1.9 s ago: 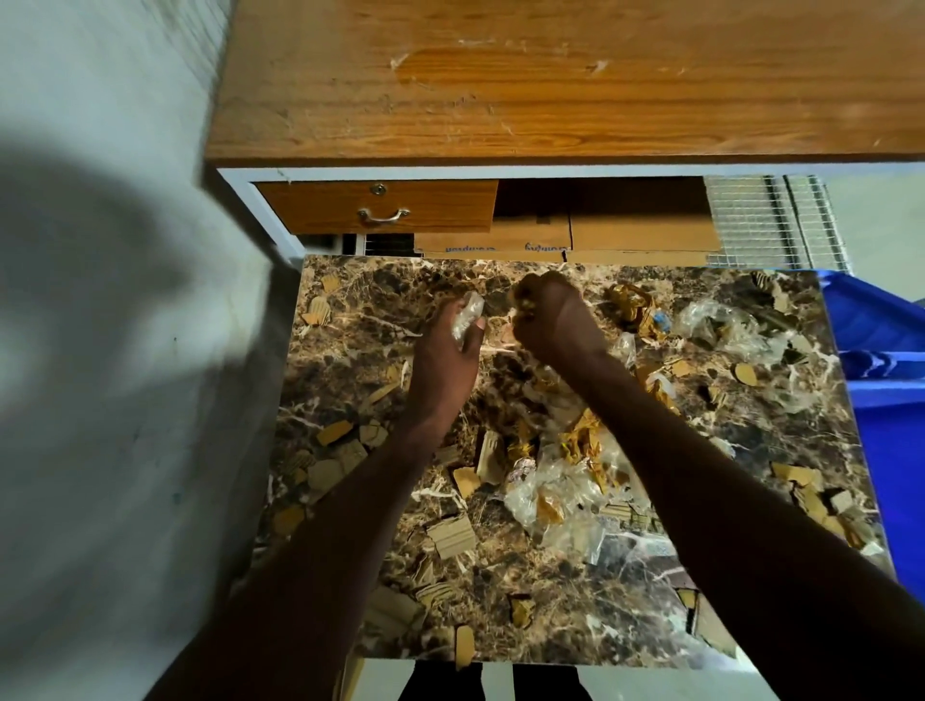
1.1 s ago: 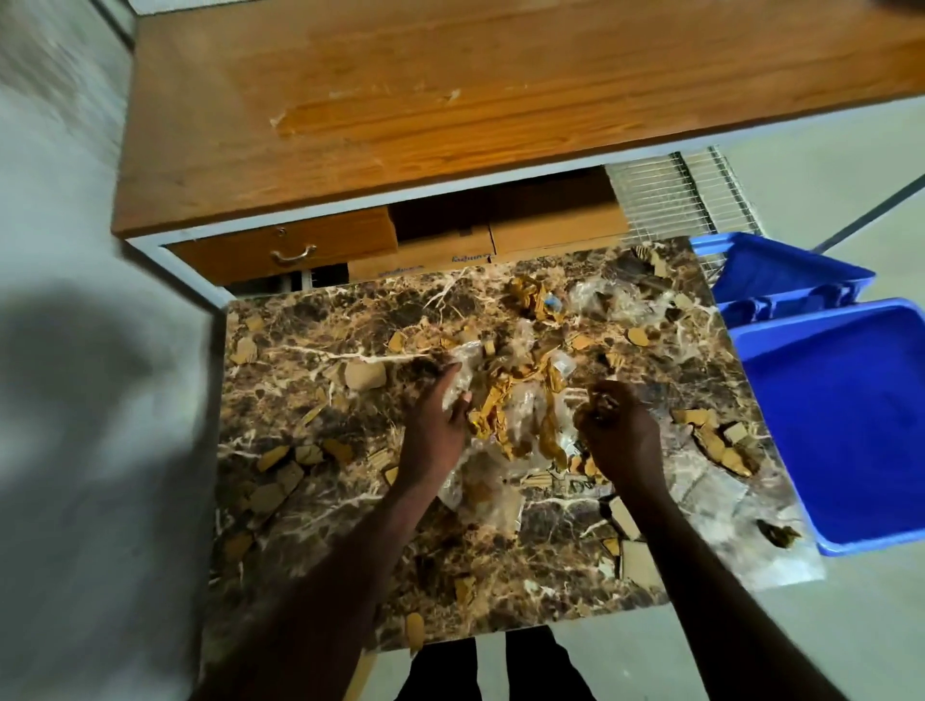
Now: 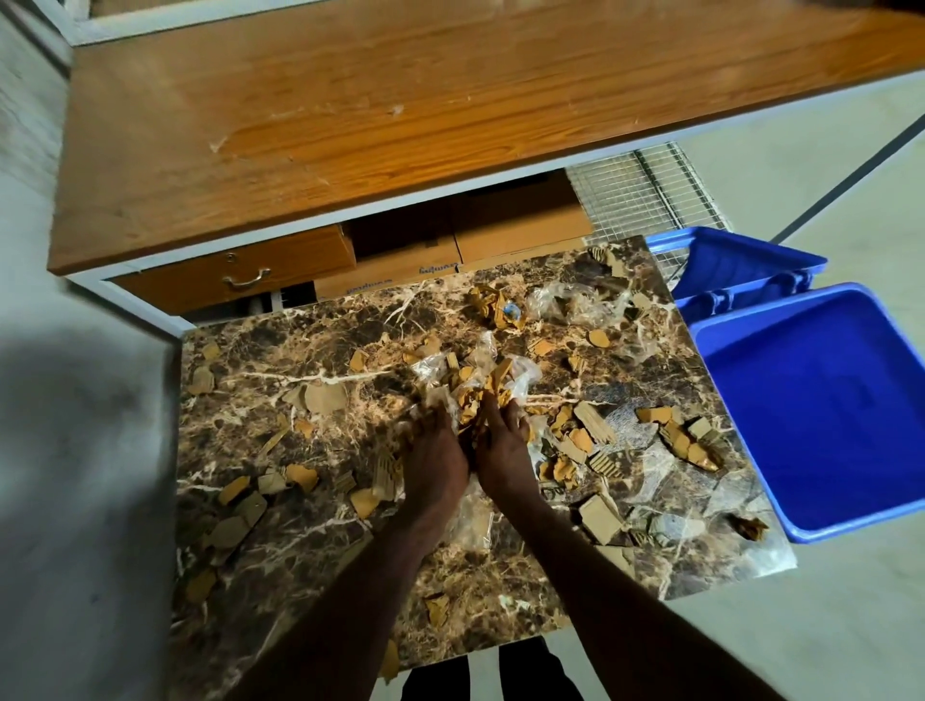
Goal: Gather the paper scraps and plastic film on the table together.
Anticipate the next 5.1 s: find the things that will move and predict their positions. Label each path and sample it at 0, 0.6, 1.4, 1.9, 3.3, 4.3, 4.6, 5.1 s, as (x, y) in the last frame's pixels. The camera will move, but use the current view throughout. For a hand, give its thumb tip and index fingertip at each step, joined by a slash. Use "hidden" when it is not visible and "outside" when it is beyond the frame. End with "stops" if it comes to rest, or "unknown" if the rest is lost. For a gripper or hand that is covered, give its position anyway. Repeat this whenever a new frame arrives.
small dark crumpled scrap: (747, 528) (747, 528) (747, 528) (747, 528) (747, 528) (753, 527) (737, 518) (656, 518)
left hand: (463, 436)/(440, 405) (472, 423)/(437, 393) (493, 371)/(495, 355) (596, 345)/(601, 335) (516, 313)/(521, 305) (684, 445)/(696, 432) (674, 457)/(686, 445) (616, 388)/(621, 380)
right hand: (471, 431)/(487, 391) (480, 435)/(490, 403) (555, 402)/(551, 379) (634, 362)/(632, 328) (502, 399)/(495, 383) (765, 544)/(758, 513) (752, 527)/(735, 513) (643, 533)/(653, 498)

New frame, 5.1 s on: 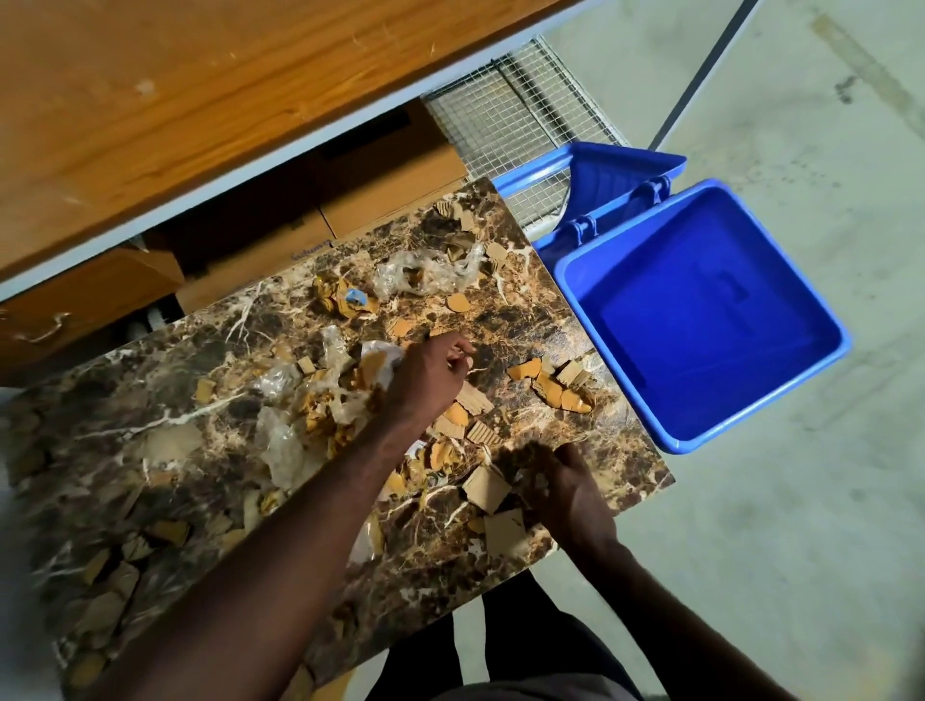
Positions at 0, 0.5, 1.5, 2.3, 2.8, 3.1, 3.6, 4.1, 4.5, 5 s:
crumpled clear plastic film: (426, 270) (426, 270) (426, 270) (426, 270) (438, 269) (432, 264) (300, 355) (273, 429) (268, 422) (259, 416)
left hand: (465, 361)/(469, 350) (419, 369)/(426, 359) (266, 401)/(271, 384) (389, 297)/(387, 282) (407, 303)/(394, 238) (410, 296)/(402, 246) (306, 394)/(273, 314) (299, 469)/(272, 422) (305, 454)/(268, 411) (284, 360)/(266, 334)
right hand: (524, 494)/(531, 456) (533, 457)/(525, 456) (305, 447)/(278, 423) (457, 301)/(448, 280) (455, 291)/(456, 266) (462, 288)/(460, 276) (348, 371)/(336, 322) (348, 404)/(312, 371) (332, 386)/(306, 354) (351, 332)/(334, 310)

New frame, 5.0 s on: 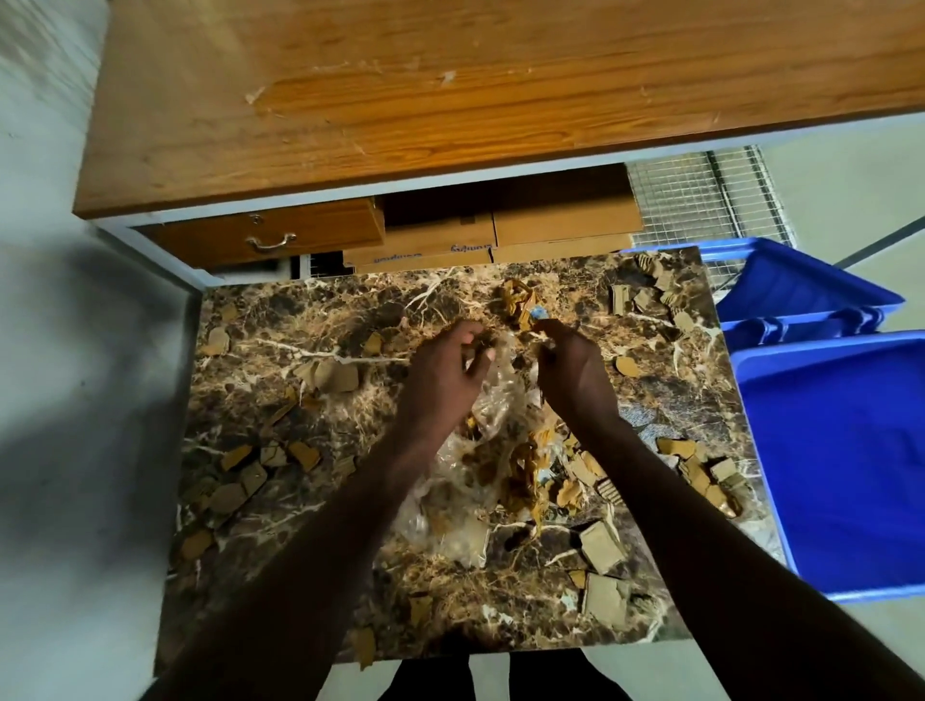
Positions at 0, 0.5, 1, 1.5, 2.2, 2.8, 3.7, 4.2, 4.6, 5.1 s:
crumpled clear plastic film: (496, 405) (496, 405) (496, 405) (496, 405) (496, 405) (496, 405) (456, 415) (450, 405) stops
crumpled brown paper with blue patch: (523, 305) (525, 307) (534, 277) (509, 383) (474, 428) (475, 425) (463, 439) (474, 436) stops
bunch of corrugated cardboard scraps: hidden hidden hidden hidden hidden hidden hidden (298, 634) (319, 595) (342, 551)
left hand: (492, 354)/(481, 324) (505, 331)/(522, 288) (520, 288)/(520, 265) (497, 404)/(486, 379) (472, 439)/(470, 412) (463, 434)/(468, 407) (434, 469)/(420, 424) (243, 587)/(233, 564) unknown
right hand: (548, 351)/(538, 323) (527, 330)/(541, 303) (545, 285)/(554, 264) (527, 389)/(519, 364) (511, 437)/(500, 439) (491, 440)/(492, 442) (488, 463)/(478, 450) unknown

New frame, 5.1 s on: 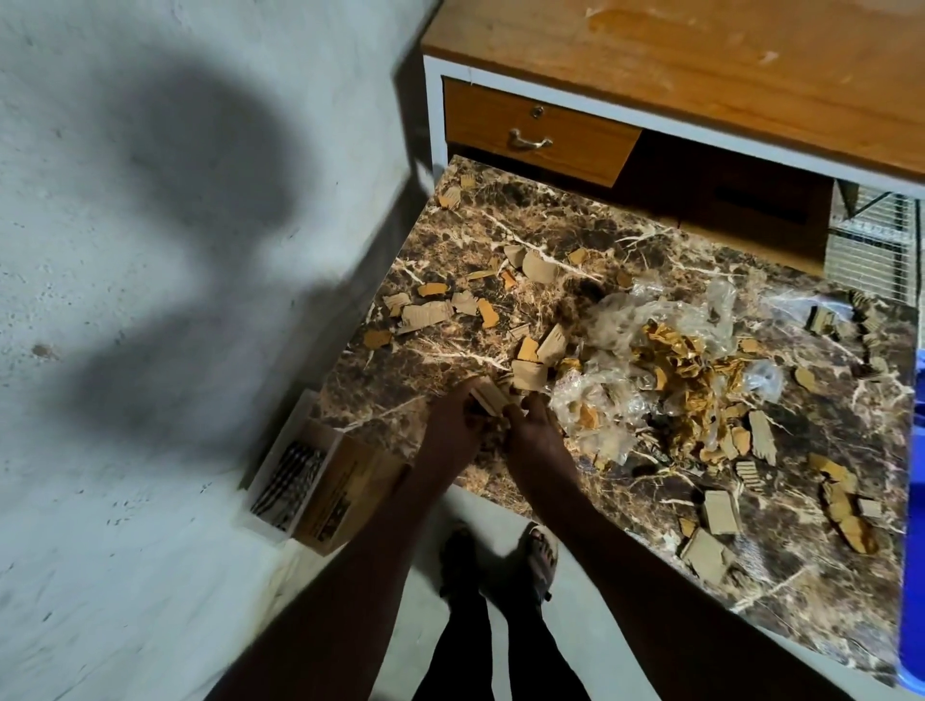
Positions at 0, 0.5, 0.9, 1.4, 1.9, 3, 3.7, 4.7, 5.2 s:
bunch of tan and orange cardboard scraps: (426, 312) (428, 311) (465, 299) (489, 291) (532, 277) hidden hidden (575, 315) (575, 315)
pair of small cardboard scraps: (452, 194) (452, 194) (452, 194) (452, 194) (452, 194) (461, 186) (507, 202) hidden hidden
left hand: (491, 404)/(491, 389) (407, 338)/(385, 303) (453, 321)/(441, 292) (407, 321)/(398, 299) (505, 288)/(509, 278) (461, 185)/(459, 176) (501, 179)/(509, 175) (605, 250)/(617, 250) (499, 243)/(510, 246)
right hand: (507, 439)/(502, 405) (434, 421)/(414, 380) (463, 385)/(447, 347) (443, 362)/(430, 319) (495, 339)/(506, 292) (462, 233)/(471, 192) (488, 229)/(505, 186) (592, 292)/(615, 259) (488, 299)/(500, 255)

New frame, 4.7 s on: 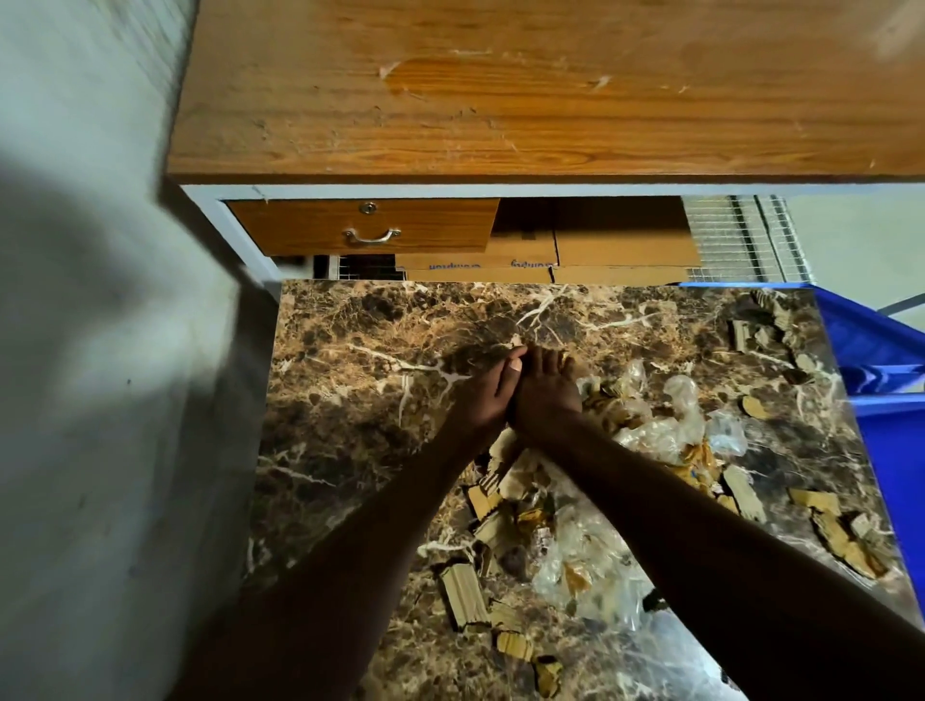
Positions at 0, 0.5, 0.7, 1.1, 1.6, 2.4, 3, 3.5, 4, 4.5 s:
bunch of corrugated cardboard scraps: (464, 594) (464, 594) (464, 594) hidden hidden (500, 588) (497, 573) (494, 560) stops
square cardboard piece: (742, 603) (742, 603) (742, 603) (742, 603) (742, 603) (742, 603) (742, 603) (742, 603) (691, 587) (733, 567)
square cardboard piece: hidden hidden hidden hidden hidden (763, 684) (763, 684) (779, 690) (733, 640) (690, 594)
left hand: (517, 363)/(527, 348) (390, 414)/(402, 399) (405, 453)/(417, 431) (496, 457)/(482, 420) (434, 552)/(421, 516) (512, 648)/(493, 575) (539, 601)/(540, 583) (666, 670)/(655, 653) (660, 614)/(650, 593) (750, 656)/(728, 617)
right hand: (515, 398)/(525, 347) (403, 472)/(394, 406) (424, 466)/(410, 416) (503, 485)/(486, 417) (461, 588)/(430, 536) outside/(509, 673) (552, 672)/(548, 614) outside/(798, 659) (677, 617)/(717, 570) (794, 630)/(811, 602)

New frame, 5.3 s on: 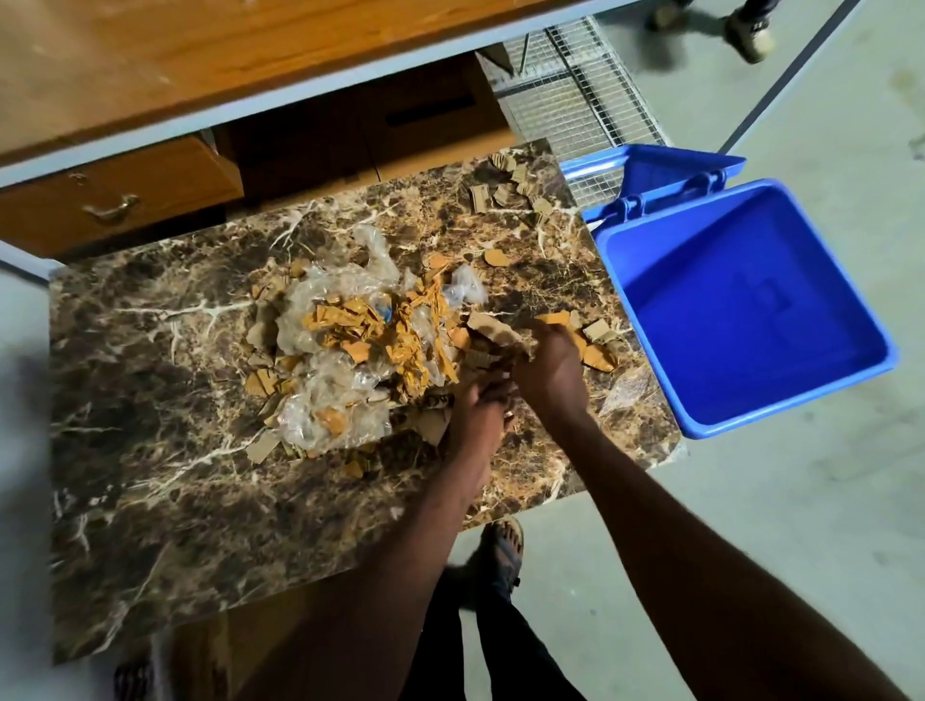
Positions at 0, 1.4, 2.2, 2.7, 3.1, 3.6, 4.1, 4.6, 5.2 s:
bunch of orange cardboard scraps: (582, 341) (460, 319) hidden hidden hidden hidden hidden hidden hidden
bunch of grey-brown cardboard scraps: (503, 188) (503, 188) (503, 188) (503, 188) (503, 188) (494, 190) (411, 255) (394, 257) hidden
left hand: (501, 400)/(504, 382) (460, 335)/(461, 327) (504, 301)/(516, 287) (456, 279)/(474, 281) (490, 305)/(493, 286) (495, 267)/(498, 252) (470, 274)/(478, 262) (455, 265)/(470, 254) (167, 261)/(178, 253)
right hand: (517, 357)/(519, 326) (478, 300)/(468, 313) (537, 217)/(553, 199) (446, 257)/(439, 245) (461, 204)/(455, 196) (489, 159)/(495, 146) (398, 224)/(384, 214) (385, 224)/(371, 215) (278, 228)/(284, 235)

